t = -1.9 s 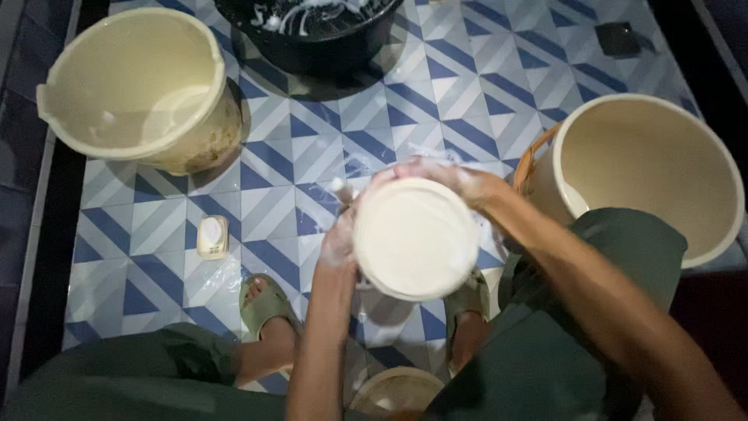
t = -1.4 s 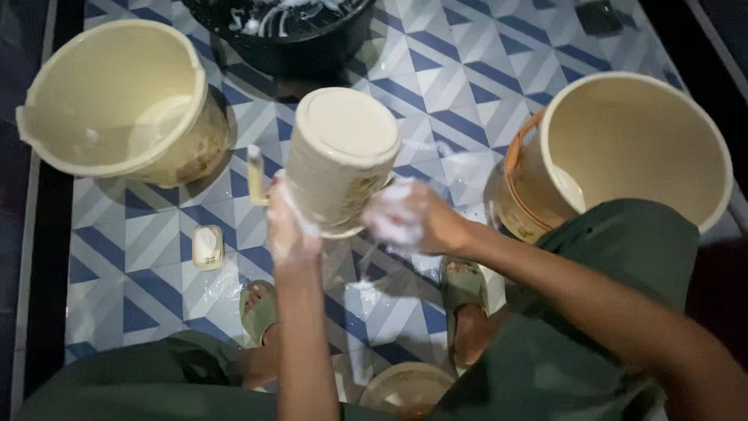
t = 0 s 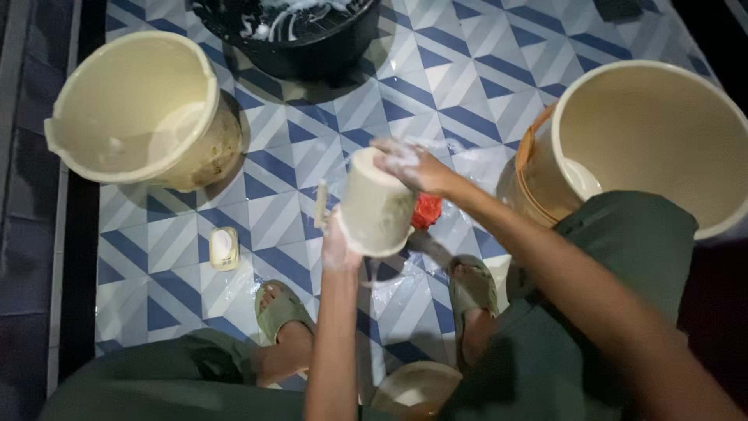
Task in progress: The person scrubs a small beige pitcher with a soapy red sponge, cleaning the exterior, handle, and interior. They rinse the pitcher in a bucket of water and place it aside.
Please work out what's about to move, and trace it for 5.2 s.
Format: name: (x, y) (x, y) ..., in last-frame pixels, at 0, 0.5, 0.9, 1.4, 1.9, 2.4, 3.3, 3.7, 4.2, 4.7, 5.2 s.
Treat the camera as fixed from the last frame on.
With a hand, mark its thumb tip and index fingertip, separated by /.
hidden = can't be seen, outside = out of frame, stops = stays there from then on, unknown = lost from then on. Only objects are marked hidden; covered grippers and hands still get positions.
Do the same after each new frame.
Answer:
small beige pitcher with floral print: (378, 205) (390, 212) (388, 208) (380, 213) (376, 210) (363, 208) (375, 188) (372, 187) (359, 175) (347, 178) (349, 165)
left hand: (341, 204)/(359, 193) (345, 208)/(350, 187) (339, 204)/(350, 189) (337, 207)/(337, 188) (330, 205)/(337, 189) (307, 209)/(321, 203) (375, 193)/(356, 177) (378, 198)/(336, 173) (331, 199)/(337, 170) (336, 195)/(307, 170) (317, 199)/(295, 166)
right hand: (374, 165)/(371, 151) (364, 186)/(337, 142) (378, 194)/(343, 145) (391, 130)/(374, 125) (367, 203)/(339, 149) (382, 165)/(363, 171) (372, 180)/(389, 102) (390, 161)/(379, 152) (386, 161)/(384, 117) (372, 215)/(361, 122) (412, 119)/(388, 102)

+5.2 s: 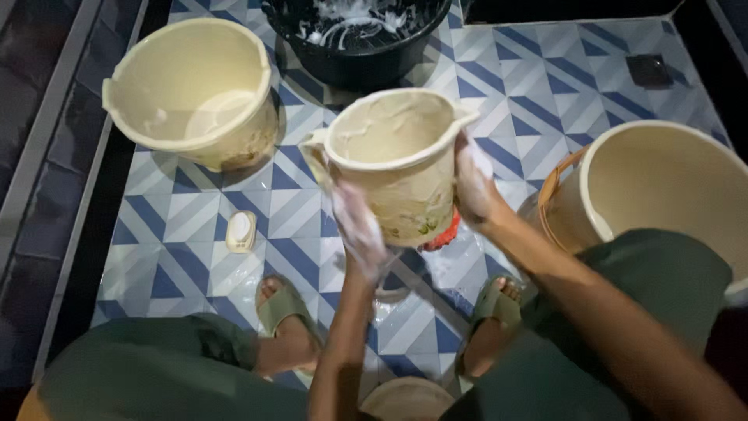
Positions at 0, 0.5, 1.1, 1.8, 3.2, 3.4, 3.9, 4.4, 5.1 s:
small beige pitcher with floral print: (395, 166) (403, 175) (440, 140) (397, 135) (418, 177) (394, 168) (364, 209) (304, 193) (388, 141)
left hand: (363, 189)/(345, 159) (379, 187)/(380, 158) (443, 222)/(366, 153) (398, 190)/(354, 163) (386, 209)/(399, 204) (370, 198)/(387, 184) (373, 199)/(391, 188) (346, 179)/(364, 168) (358, 187)/(373, 190)
right hand: (462, 133)/(438, 117) (450, 148)/(423, 138) (494, 110)/(464, 111) (401, 210)/(398, 169) (378, 226)/(372, 189) (379, 204)/(379, 165) (352, 243)/(358, 206) (395, 170)/(358, 166) (352, 255)/(361, 162)

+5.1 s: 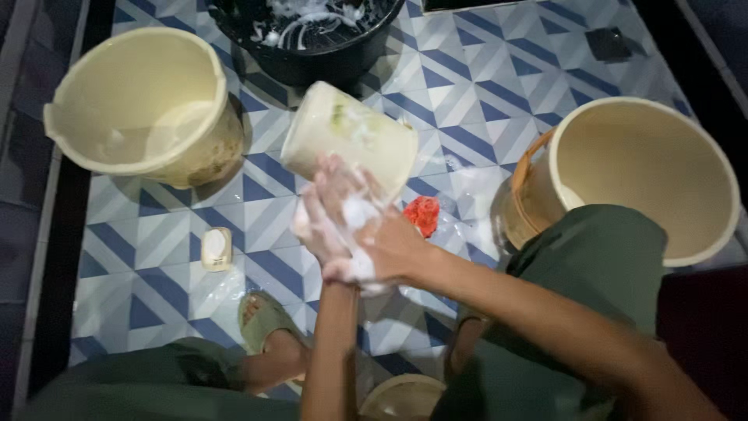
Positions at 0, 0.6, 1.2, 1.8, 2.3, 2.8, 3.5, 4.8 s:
small beige pitcher with floral print: (351, 143) (364, 170) (369, 165) (394, 182) (393, 190) (383, 229) (394, 265) (412, 84)
left hand: (325, 195)/(341, 195) (334, 191)/(302, 173) (383, 203)/(366, 226) (413, 213)/(393, 228) (331, 207)/(341, 213) (356, 215)/(357, 203) (370, 249)/(371, 242) (370, 91)/(363, 72)
right hand: (321, 272)/(321, 173) (365, 166)/(373, 119) (401, 137)/(384, 105) (407, 110)/(384, 113) (431, 121)/(399, 136) (410, 184)/(388, 192) (400, 250)/(394, 247) (486, 72)/(461, 49)

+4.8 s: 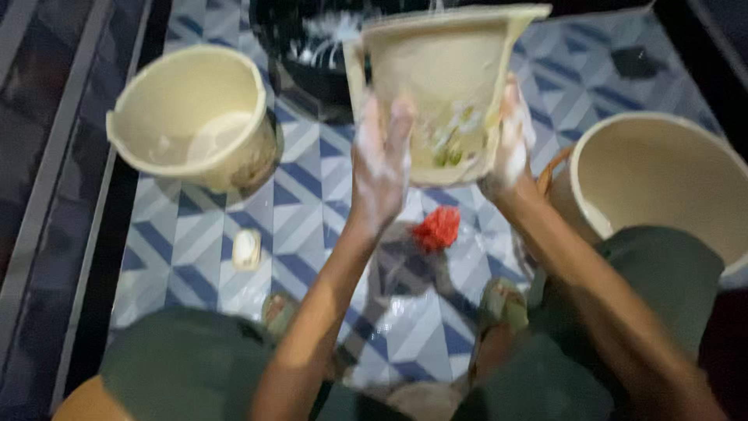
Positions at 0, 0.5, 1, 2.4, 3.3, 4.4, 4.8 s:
small beige pitcher with floral print: (442, 96) (427, 148) (399, 159) (427, 196) (444, 217) (398, 160) (419, 181)
left hand: (406, 100)/(398, 85) (432, 160)/(395, 121) (403, 142)/(338, 127) (376, 153)/(376, 160) (421, 175)/(419, 193) (334, 145)/(342, 159) (378, 146)/(378, 156)
right hand: (510, 86)/(487, 66) (470, 128)/(440, 126) (420, 147)/(422, 116) (442, 196)/(412, 204) (434, 237)/(449, 201) (458, 123)/(417, 138) (452, 151)/(441, 146)

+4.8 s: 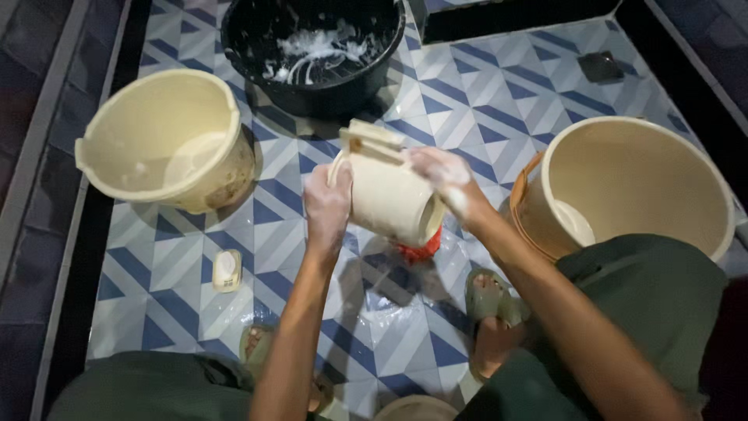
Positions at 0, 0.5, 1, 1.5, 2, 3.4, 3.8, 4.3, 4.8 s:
small beige pitcher with floral print: (389, 193) (394, 229) (391, 234) (389, 205) (398, 192) (370, 233) (368, 227) (334, 243) (319, 227)
left hand: (344, 161)/(347, 171) (357, 184)/(354, 200) (367, 196)/(352, 207) (336, 178)/(339, 182) (306, 176)/(332, 185) (305, 195)/(303, 197) (329, 203)/(321, 203) (346, 186)/(346, 202) (306, 178)/(305, 194)
right hand: (419, 162)/(410, 157) (395, 191)/(378, 197) (395, 196)/(395, 166) (418, 179)/(370, 192) (427, 149)/(407, 147) (376, 310)/(353, 236) (365, 343)/(396, 296) (376, 264)/(358, 239) (400, 295)/(368, 249)

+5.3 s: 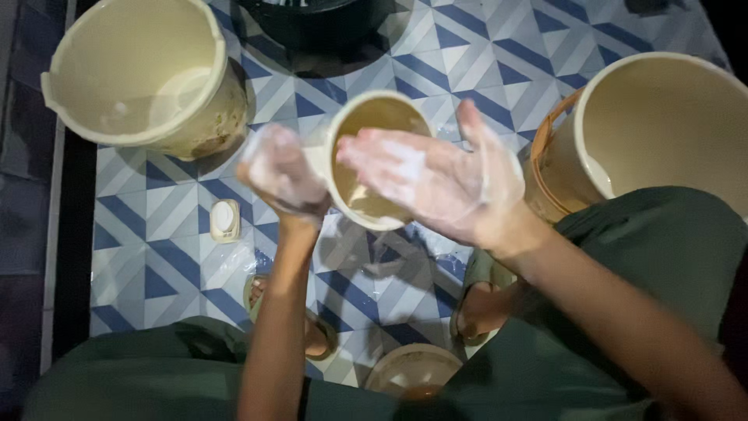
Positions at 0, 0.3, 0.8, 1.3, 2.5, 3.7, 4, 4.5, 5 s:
small beige pitcher with floral print: (376, 160) (314, 136) (362, 149) (329, 135) (366, 167) (397, 202) (410, 204) (405, 214) (354, 200)
left hand: (308, 142)/(279, 146) (228, 125)/(204, 150) (270, 127)/(294, 158) (232, 126)/(257, 149) (346, 157)/(336, 166) (338, 146)/(327, 155) (366, 146)/(350, 158) (328, 127)/(327, 155) (266, 140)/(316, 136)
right hand: (467, 98)/(368, 141) (461, 101)/(364, 153) (378, 228)/(403, 92) (351, 302)/(352, 201) (382, 244)/(362, 184) (433, 224)/(418, 205) (437, 161)/(441, 176) (434, 128)/(397, 122) (417, 178)/(383, 167)

